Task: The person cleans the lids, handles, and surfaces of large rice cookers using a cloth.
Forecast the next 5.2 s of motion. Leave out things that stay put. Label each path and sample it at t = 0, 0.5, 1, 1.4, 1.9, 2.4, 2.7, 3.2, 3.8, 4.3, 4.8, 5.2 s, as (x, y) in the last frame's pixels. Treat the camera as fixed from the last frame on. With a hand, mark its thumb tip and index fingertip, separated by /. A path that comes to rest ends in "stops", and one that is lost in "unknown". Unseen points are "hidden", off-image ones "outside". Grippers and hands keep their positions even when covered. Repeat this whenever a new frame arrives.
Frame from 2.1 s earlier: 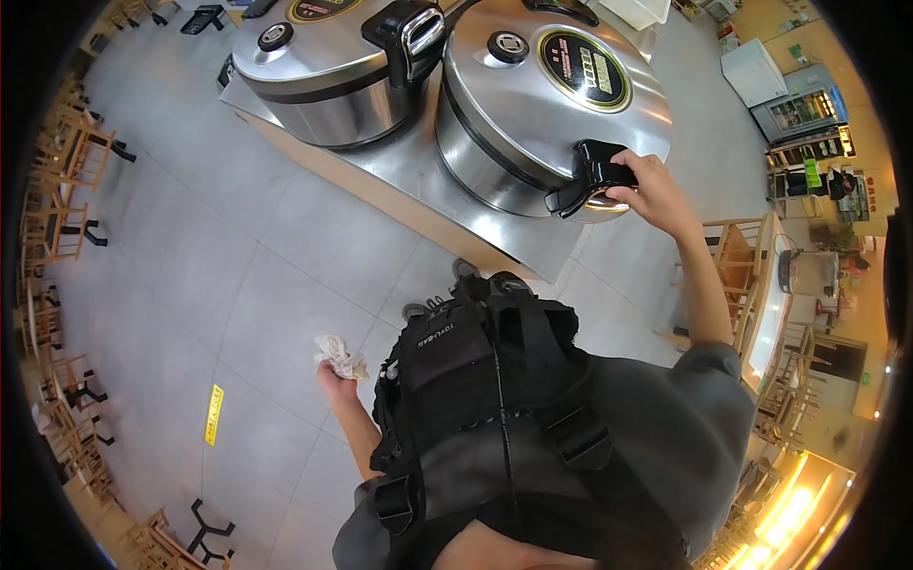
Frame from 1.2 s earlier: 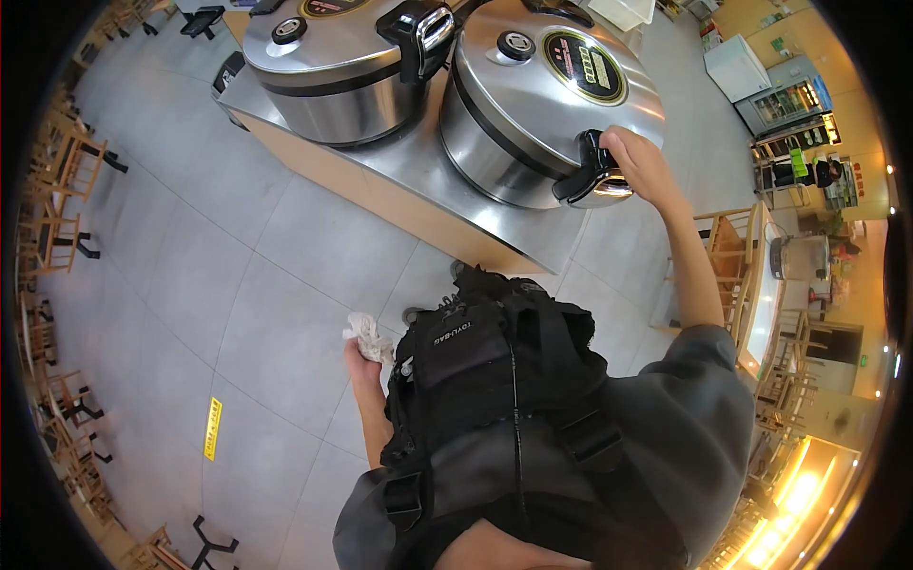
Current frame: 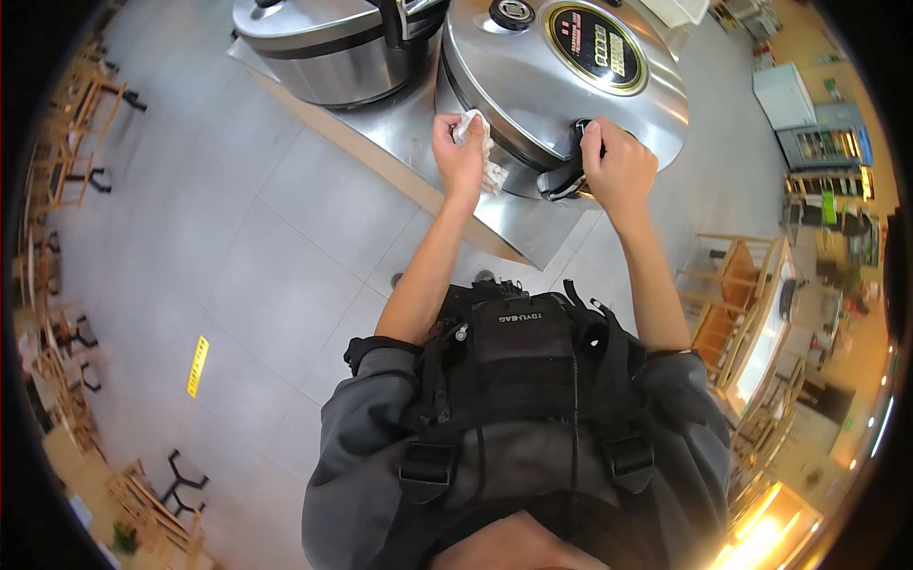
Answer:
white cleaning cloth: (479, 148) (525, 193) (509, 176) (494, 208) (501, 85) (491, 66) (446, 18) (483, 100) (303, 201) (271, 149) (237, 127) (210, 109)
left hand: (479, 114)/(467, 121) (526, 162)/(512, 177) (496, 135)/(492, 149) (499, 206)/(484, 204) (510, 84)/(496, 75) (500, 67)/(485, 58) (457, 14)/(443, 10) (487, 105)/(489, 90) (301, 187)/(306, 188) (266, 130)/(273, 135) (234, 110)/(241, 116) (211, 93)/(218, 96)
right hand: (589, 126)/(593, 140) (573, 129)/(584, 136) (569, 126)/(580, 129) (572, 128)/(583, 134) (572, 128)/(582, 136) (577, 131)/(586, 141) (580, 131)/(587, 139) (591, 132)/(593, 138) (583, 48)/(586, 45) outside outside outside

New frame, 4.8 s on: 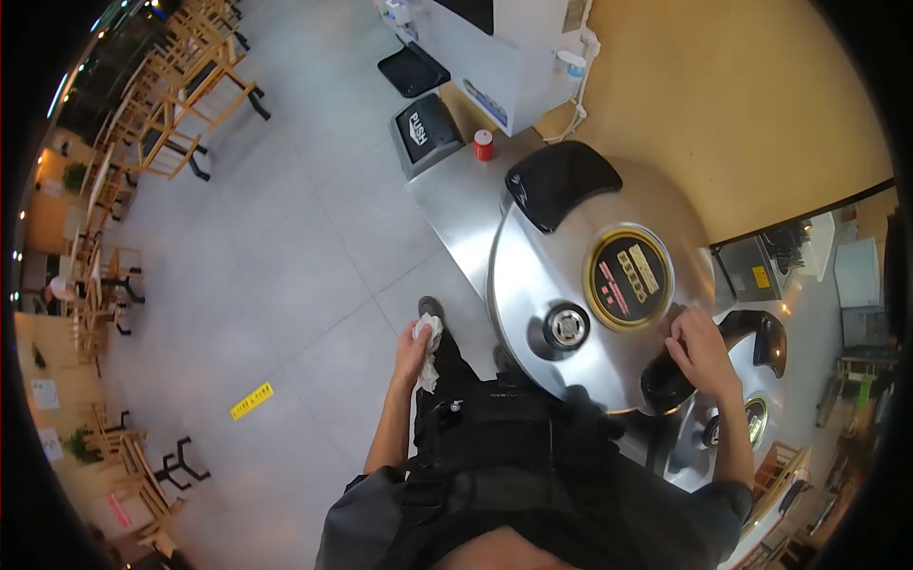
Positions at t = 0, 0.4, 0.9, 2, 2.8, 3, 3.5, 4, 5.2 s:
white cleaning cloth: (428, 345) (388, 285) (356, 268) (430, 184) (489, 226) (464, 265) (342, 292) (405, 342) outside
left hand: (428, 325)/(430, 323) (393, 267)/(398, 267) (348, 249)/(360, 249) (431, 190)/(443, 169) (487, 243)/(507, 226) (471, 285)/(492, 274) (347, 276)/(351, 288) (414, 333)/(408, 338) outside
right hand: (670, 344)/(681, 334) (703, 324)/(708, 327) (722, 346)/(724, 357) (720, 355)/(716, 364) (719, 350)/(715, 362) (719, 350)/(717, 359) (718, 341)/(717, 347) (560, 421)/(561, 420) outside/(584, 568)

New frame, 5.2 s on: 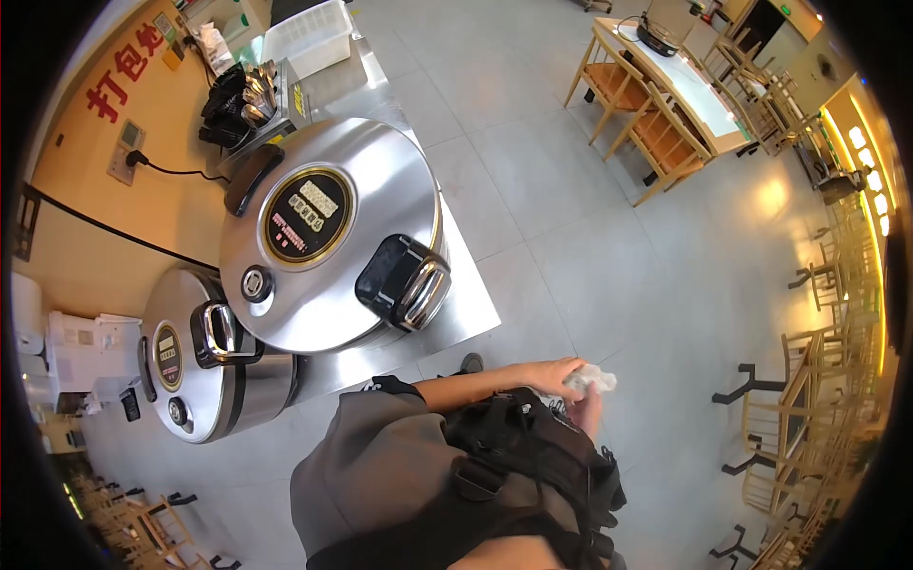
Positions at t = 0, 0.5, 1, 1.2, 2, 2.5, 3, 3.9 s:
white cleaning cloth: (588, 380) (503, 247) (465, 319) (406, 382) (432, 182) (380, 165) (405, 123) (316, 177)
left hand: (579, 392)/(590, 365) (517, 249)/(490, 248) (460, 322)/(448, 338) (400, 373)/(391, 382) (449, 182)/(431, 188) (395, 160)/(373, 173) (414, 130)/(409, 129) (341, 163)/(325, 179)
right hand: (594, 383)/(591, 374) (614, 278)/(609, 276) (627, 217)/(624, 217) (619, 194)/(617, 199) (635, 128)/(632, 132) (431, 94)/(431, 97) (346, 110)/(331, 106) (344, 110)/(330, 105)

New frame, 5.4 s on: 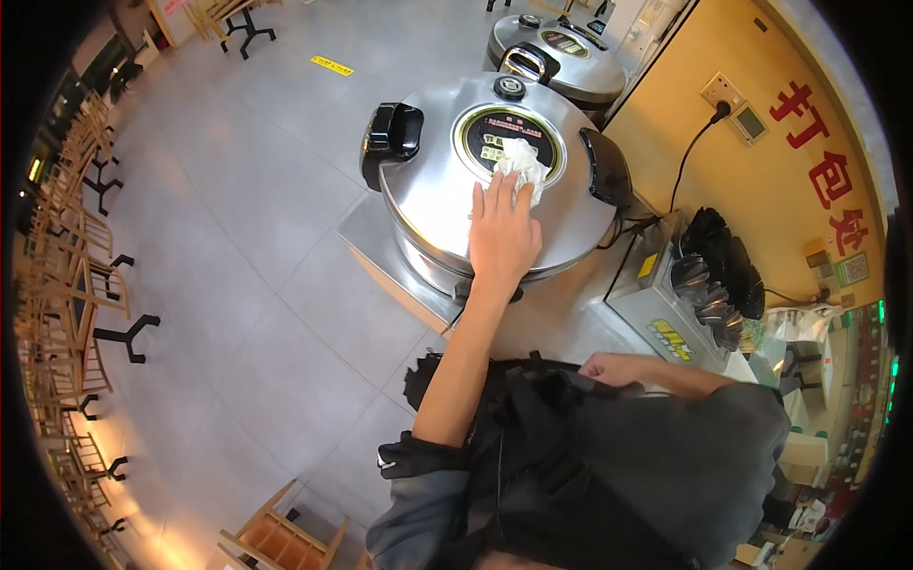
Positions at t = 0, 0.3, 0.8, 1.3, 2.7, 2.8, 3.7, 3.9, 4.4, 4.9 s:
white cleaning cloth: (519, 168) (519, 166) (521, 167) (525, 167) (557, 157) (558, 151) (560, 162) (504, 170) (436, 150) (528, 120)
left hand: (523, 221)/(525, 188) (520, 218)/(525, 183) (519, 221)/(525, 183) (517, 219)/(525, 185) (558, 194)/(568, 163) (561, 184)/(568, 155) (565, 193)/(568, 160) (520, 220)/(514, 181) (456, 169)/(436, 142) (521, 133)/(521, 117)
right hand: (578, 392)/(580, 399) (590, 327)/(590, 330) (530, 122)/(519, 112) (534, 121)/(523, 115) (548, 109)/(542, 85) (548, 111)/(542, 86) (550, 114)/(541, 91) (549, 117)/(540, 96) (550, 116)/(540, 97) (543, 122)/(523, 95)

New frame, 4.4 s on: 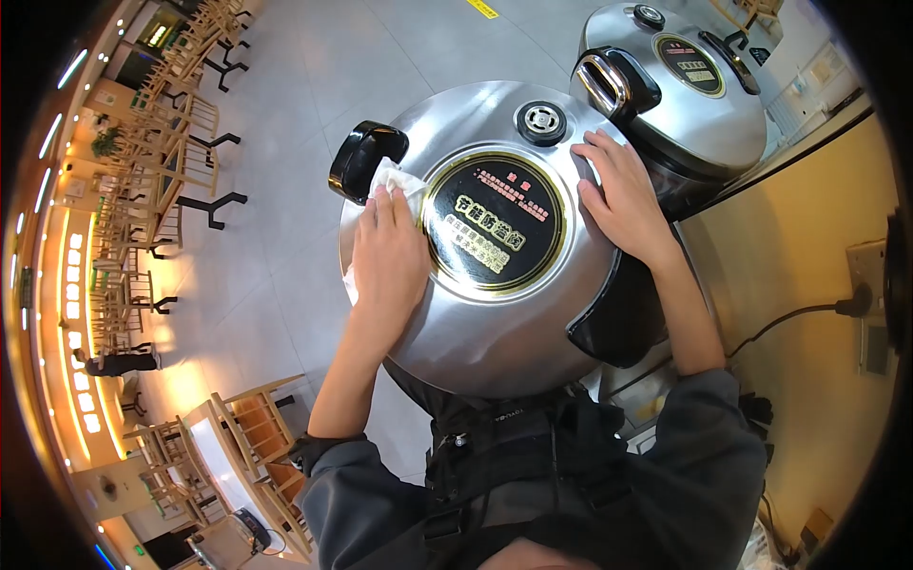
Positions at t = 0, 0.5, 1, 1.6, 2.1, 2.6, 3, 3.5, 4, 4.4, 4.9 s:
white cleaning cloth: (388, 204) (461, 223) (427, 221) (401, 186) (398, 203) (402, 203) (394, 209) (384, 219) (387, 216) (391, 212) (407, 201)
left hand: (407, 232)/(394, 192) (430, 248)/(444, 219) (428, 253)/(431, 212) (315, 193)/(322, 176) (341, 139)/(351, 129) (339, 141)/(356, 131) (338, 141)/(356, 128) (334, 139)/(355, 129) (335, 140)/(356, 128) (333, 141)/(353, 131) (332, 142)/(351, 134)
right hand: (586, 185)/(582, 149) (488, 229)/(486, 169) (412, 221)/(401, 195) (397, 185)/(394, 169) (371, 186)/(377, 180) (402, 196)/(393, 184) (359, 186)/(370, 177) (369, 212)/(369, 198) (355, 203)/(368, 179) (351, 203)/(371, 165) (393, 198)/(399, 167)

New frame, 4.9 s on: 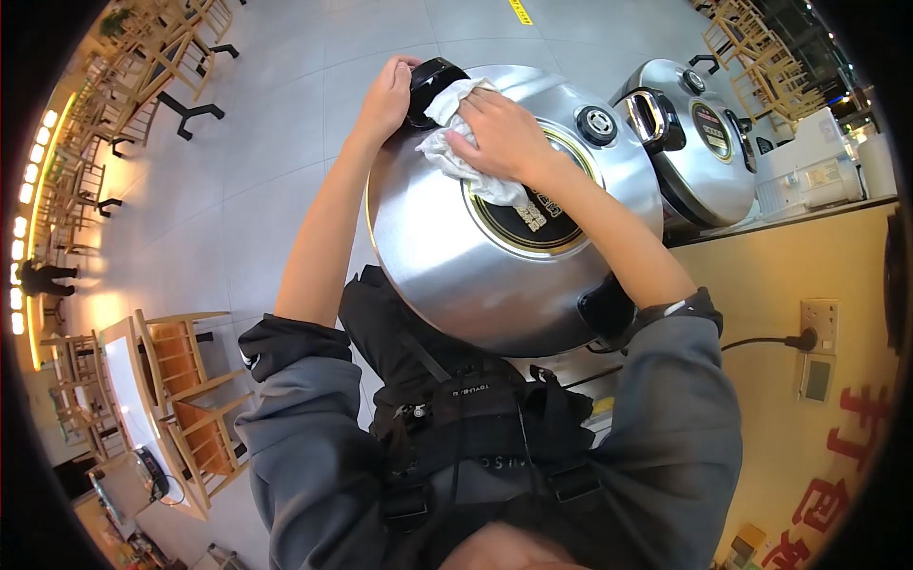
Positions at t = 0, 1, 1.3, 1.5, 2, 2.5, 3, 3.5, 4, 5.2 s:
white cleaning cloth: (462, 142) (442, 152) (438, 160) (431, 152) (430, 153) (448, 155) (430, 141) (461, 106) (434, 100) (428, 116)
right hand: (453, 134)/(465, 109) (426, 149)/(426, 129) (412, 164)/(423, 123) (391, 148)/(415, 103) (385, 145)/(417, 89) (417, 152)/(414, 123) (401, 135)/(414, 89) (449, 89)/(448, 67) (421, 105)/(410, 72) (405, 157)/(409, 117)

